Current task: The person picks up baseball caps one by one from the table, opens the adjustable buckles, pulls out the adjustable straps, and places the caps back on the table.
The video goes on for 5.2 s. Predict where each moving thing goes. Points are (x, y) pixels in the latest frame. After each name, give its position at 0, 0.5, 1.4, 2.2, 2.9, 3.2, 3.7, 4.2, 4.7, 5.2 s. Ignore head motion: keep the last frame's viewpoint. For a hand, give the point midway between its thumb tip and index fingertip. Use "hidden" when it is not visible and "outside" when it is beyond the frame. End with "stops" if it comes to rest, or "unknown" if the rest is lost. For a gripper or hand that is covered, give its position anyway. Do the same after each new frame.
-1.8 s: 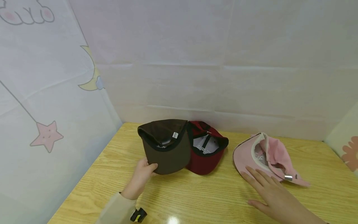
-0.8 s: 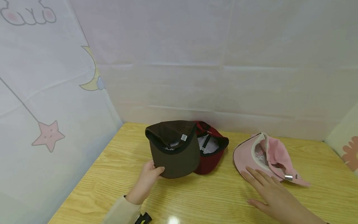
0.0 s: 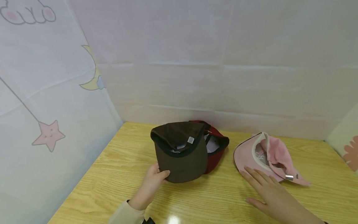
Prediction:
dark brown baseball cap: (180, 151) (184, 151) (190, 155) (196, 157) (201, 160) (202, 161) (207, 162) (209, 162) (212, 160) (214, 160)
left hand: (174, 168) (177, 168) (182, 173) (187, 177) (191, 179) (192, 181) (194, 183) (196, 182) stops
right hand: (246, 186) (245, 186) (242, 185) (241, 184) (239, 183) (237, 182) (234, 178) (233, 180) (238, 177) (241, 175)

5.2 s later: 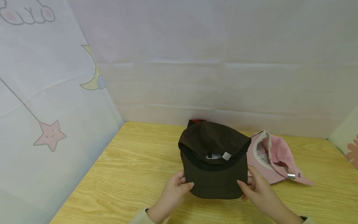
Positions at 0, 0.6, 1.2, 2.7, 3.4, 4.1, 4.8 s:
left hand: (199, 180) (189, 168) (198, 170) (216, 168) (223, 167) (226, 170) (223, 174)
right hand: (243, 175) (249, 174) (251, 173) (252, 178) (251, 181) (248, 181) (251, 179)

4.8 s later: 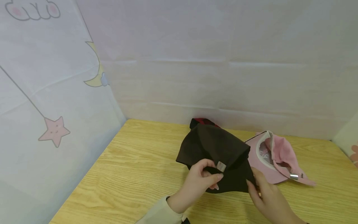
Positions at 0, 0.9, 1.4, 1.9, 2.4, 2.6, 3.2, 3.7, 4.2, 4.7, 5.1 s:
dark brown baseball cap: (215, 159) (223, 163) (226, 165) (227, 170) (225, 172) (224, 171) (226, 173) (226, 173) (227, 174) (231, 178) (230, 174)
left hand: (226, 173) (223, 170) (219, 165) (217, 162) (214, 161) (214, 160) (215, 160) (216, 162) (216, 163) (222, 166) (222, 164)
right hand: (254, 178) (261, 176) (261, 172) (264, 170) (256, 161) (251, 155) (242, 149) (234, 148) (234, 147) (233, 141) (237, 137)

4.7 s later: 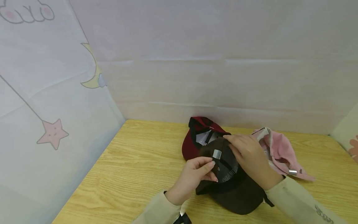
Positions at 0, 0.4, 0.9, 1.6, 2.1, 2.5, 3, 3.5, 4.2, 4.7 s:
dark brown baseball cap: (229, 176) (229, 173) (228, 171) (228, 172) (227, 173) (226, 175) (226, 178) (227, 178) (226, 179) (229, 184)
left hand: (220, 164) (220, 162) (219, 148) (223, 149) (224, 151) (223, 154) (218, 156) (221, 157) (218, 156) (215, 158)
right hand: (230, 140) (234, 135) (233, 133) (233, 136) (230, 139) (228, 141) (229, 141) (230, 139) (226, 141) (225, 147)

